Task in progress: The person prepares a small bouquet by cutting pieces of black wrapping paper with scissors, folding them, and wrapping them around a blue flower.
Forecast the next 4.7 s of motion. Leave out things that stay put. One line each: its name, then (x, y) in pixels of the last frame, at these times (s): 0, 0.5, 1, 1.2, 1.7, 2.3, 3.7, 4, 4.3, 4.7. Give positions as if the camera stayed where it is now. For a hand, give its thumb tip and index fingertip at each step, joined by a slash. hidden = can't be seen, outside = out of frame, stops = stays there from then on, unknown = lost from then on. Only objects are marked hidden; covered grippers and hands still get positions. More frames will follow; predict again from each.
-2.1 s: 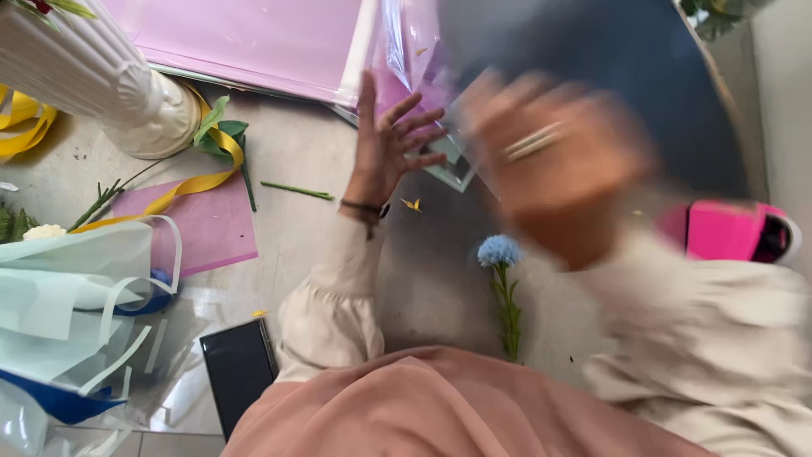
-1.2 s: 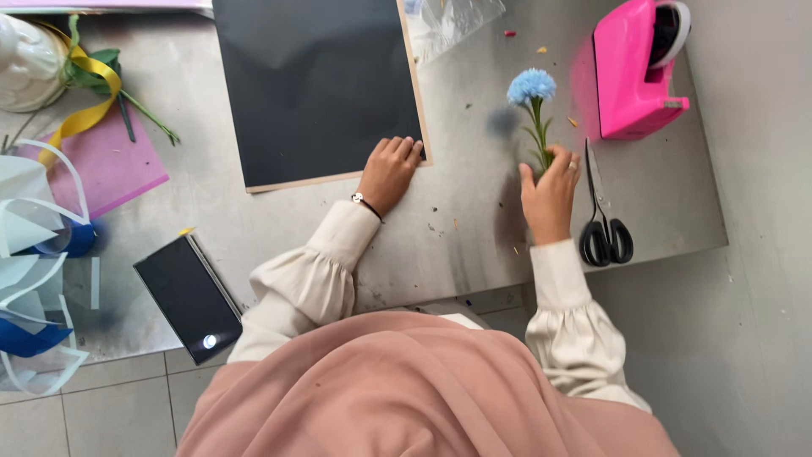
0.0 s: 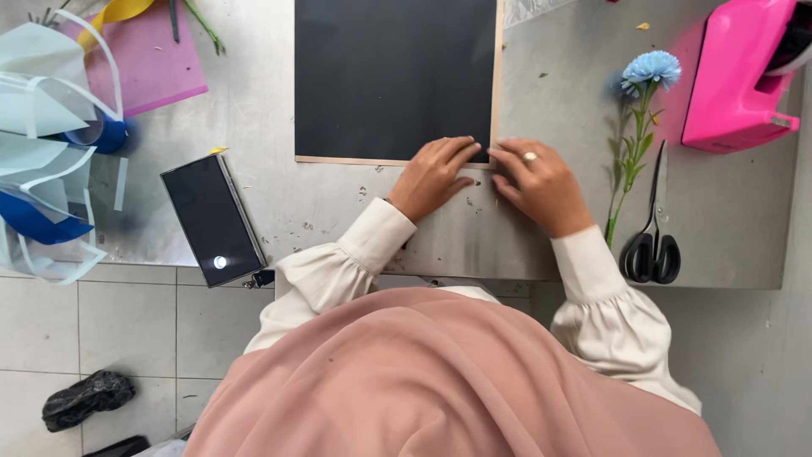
stack of black wrapping sheets: (396, 76) (432, 99) (421, 102) (419, 101) (394, 115) (432, 100) hidden hidden hidden hidden
large folded black wrapping sheet: hidden hidden hidden hidden hidden hidden (315, 117) (343, 94) outside outside
left hand: (472, 177)/(477, 148) (491, 179)/(505, 165) (489, 178)/(493, 168) (498, 176)/(493, 169) (239, 163)/(251, 130) (308, 235)/(302, 220) (482, 182)/(490, 161) (358, 119)/(331, 99) (359, 125)/(333, 108) (335, 137)/(303, 108)
right hand: (497, 171)/(494, 157) (546, 157)/(547, 160) (550, 184)/(552, 163) (538, 182)/(541, 164) (357, 174)/(364, 134) (352, 144)/(365, 108) unknown

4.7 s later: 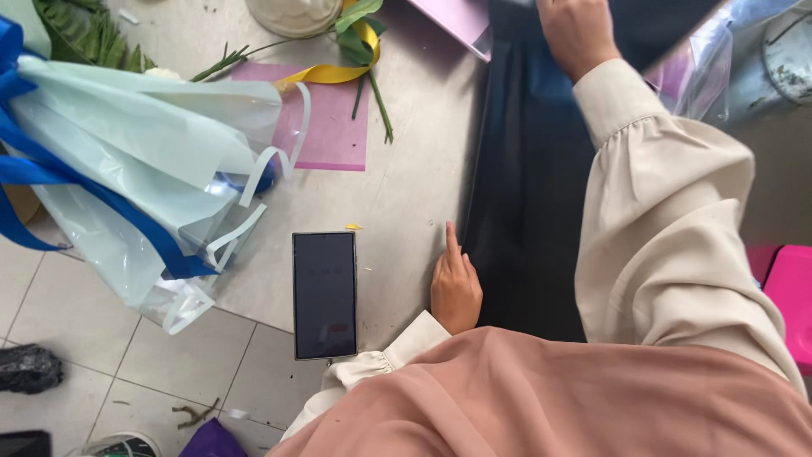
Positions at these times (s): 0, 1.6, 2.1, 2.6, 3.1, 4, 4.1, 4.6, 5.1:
large folded black wrapping sheet: (533, 203) hidden hidden (621, 61) (562, 253) (527, 264) (531, 270) (537, 272) (533, 255)
clear plastic sleeve: hidden (688, 161) (645, 40) (759, 62) hidden hidden hidden hidden hidden

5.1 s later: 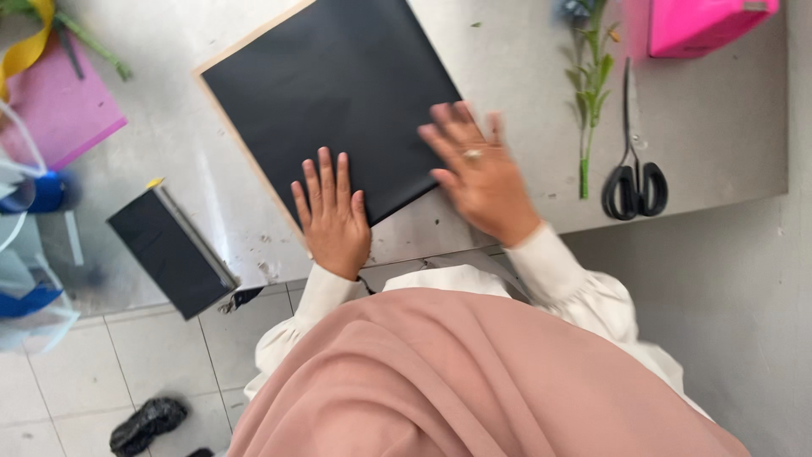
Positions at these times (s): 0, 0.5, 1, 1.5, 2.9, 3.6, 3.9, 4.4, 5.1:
black-handled scissors: (632, 155) (632, 155) (630, 161) (569, 265) (499, 167) outside (506, 2) stops
large folded black wrapping sheet: (336, 114) (327, 101) (319, 116) stops
small black wrapping paper piece: hidden hidden hidden hidden hidden hidden (326, 103) (405, 61) (434, 74)
left hand: (361, 192)/(343, 155) (451, 147)/(435, 105) (476, 160)/(439, 105) (466, 153)/(439, 108) (457, 151)/(436, 108) (449, 152)/(431, 116) (395, 126)/(403, 121) (322, 15)/outside (376, 125)/(363, 101)
right hand: (438, 164)/(438, 115) (457, 142)/(456, 106) (625, 214)/(650, 175) (568, 276)/(585, 234) (491, 191)/(508, 156) (481, 21)/outside (458, 86)/(483, 20) (445, 202)/(455, 75) (491, 92)/(505, 49)

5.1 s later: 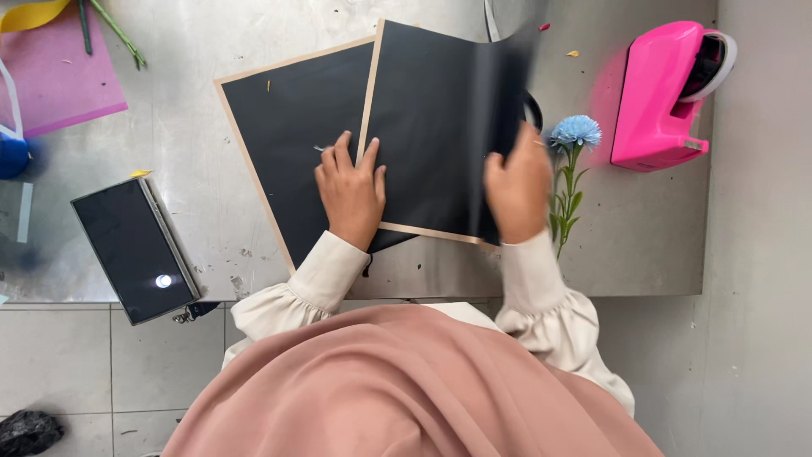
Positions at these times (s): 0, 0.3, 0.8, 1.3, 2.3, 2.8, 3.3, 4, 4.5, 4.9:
black-handled scissors: (527, 102) (527, 102) (527, 102) (527, 102) (527, 102) (527, 102) (527, 102) (527, 102) (514, 100) (478, 197)
large folded black wrapping sheet: (304, 140) (304, 140) (304, 140) (304, 140) (361, 152) outside (210, 55) stops
small black wrapping paper piece: (444, 133) (427, 124) (449, 115) (509, 181) (202, 118) (217, 140) (428, 151) (374, 130) (386, 148) (386, 148)
left hand: (382, 164)/(376, 141) (381, 160)/(379, 143) (396, 177)/(374, 139) (385, 179)/(373, 107) (130, 169)/(139, 148) (140, 178)/(133, 148) (334, 173)/(336, 158) (362, 145)/(324, 114) (403, 165)/(389, 129) (413, 167)/(404, 131)
right hand: (488, 160)/(507, 129) (399, 146)/(408, 121) (426, 137)/(461, 121) (420, 178)/(457, 144) (411, 141)/(416, 122) (243, 15)/outside (374, 183)/(391, 151) (395, 172)/(418, 130) (506, 121)/(521, 100) (482, 230)/(495, 189)

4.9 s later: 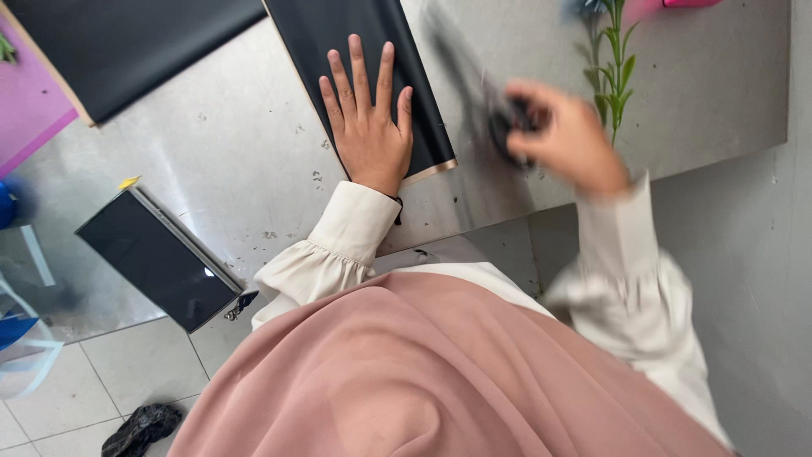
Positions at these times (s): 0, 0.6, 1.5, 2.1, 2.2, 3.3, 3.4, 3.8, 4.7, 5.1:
black-handled scissors: (495, 102) (511, 248) (453, 122) outside outside (525, 107) (553, 169) (545, 179) stops
small black wrapping paper piece: (362, 76) (362, 76) (362, 76) (362, 76) (362, 76) (365, 40) (365, 44) (374, 51) stops
left hand: (411, 88)/(389, 45) (408, 87)/(390, 46) (404, 88)/(383, 44) (385, 91)/(323, 63) (382, 90)/(299, 73) (418, 52)/(398, 8) (422, 57)/(408, 10) stops
right hand: (509, 140)/(514, 85) (504, 276)/(530, 245) (454, 152)/(460, 116) outside outside (533, 143)/(544, 104) (540, 198)/(564, 160) (544, 213)/(567, 183) (549, 213)/(573, 182) (543, 212)/(567, 180)

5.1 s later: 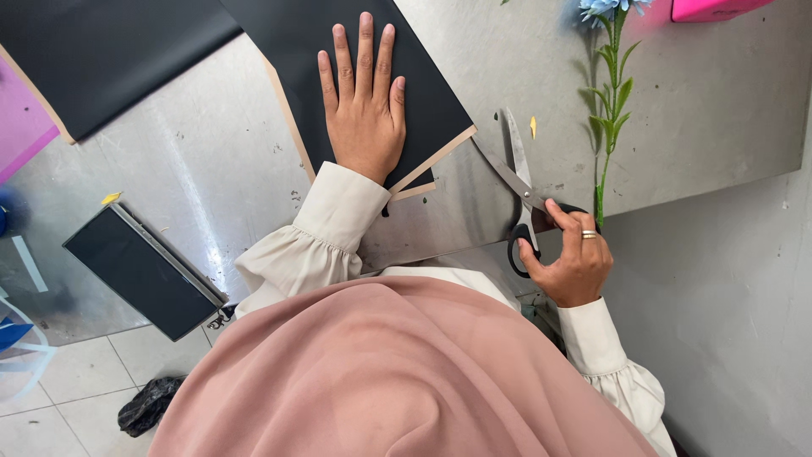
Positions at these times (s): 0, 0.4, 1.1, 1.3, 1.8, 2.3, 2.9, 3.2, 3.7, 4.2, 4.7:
blue flower with green stem: (612, 91) (612, 91) (612, 91) (612, 91) (612, 91) (612, 91) (612, 91) (612, 91) (612, 91) (612, 91) (617, 72)
black-handled scissors: (530, 199) (488, 149) (478, 145) (462, 82) outside outside stops
small black wrapping paper piece: (355, 74) (355, 74) (355, 74) (355, 74) (355, 74) (351, 74) (290, 110) (272, 210) (342, 134) (397, 150) (264, 174)
small black wrapping paper piece: (416, 182) (416, 182) (416, 182) (416, 182) (416, 182) (416, 182) outside outside stops
left hand: (399, 76)/(389, 28) (402, 75)/(390, 27) (430, 89)/(392, 29) (422, 90)/(389, 30) (407, 92)/(373, 40) (345, 121)/(297, 113) (270, 162)/(255, 146) (252, 240)/(257, 215) (309, 184)/(279, 147) (375, 145)/(355, 150) (213, 154)/(221, 172)
right hand: (525, 233)/(551, 204) (482, 185)/(505, 155) (468, 163)/(477, 133) (449, 113)/(450, 70) outside (376, 51)/(409, 17) outside (325, 137)/(284, 34) (405, 145)/(421, 151) (454, 132)/(473, 95) (575, 107)/(610, 89)

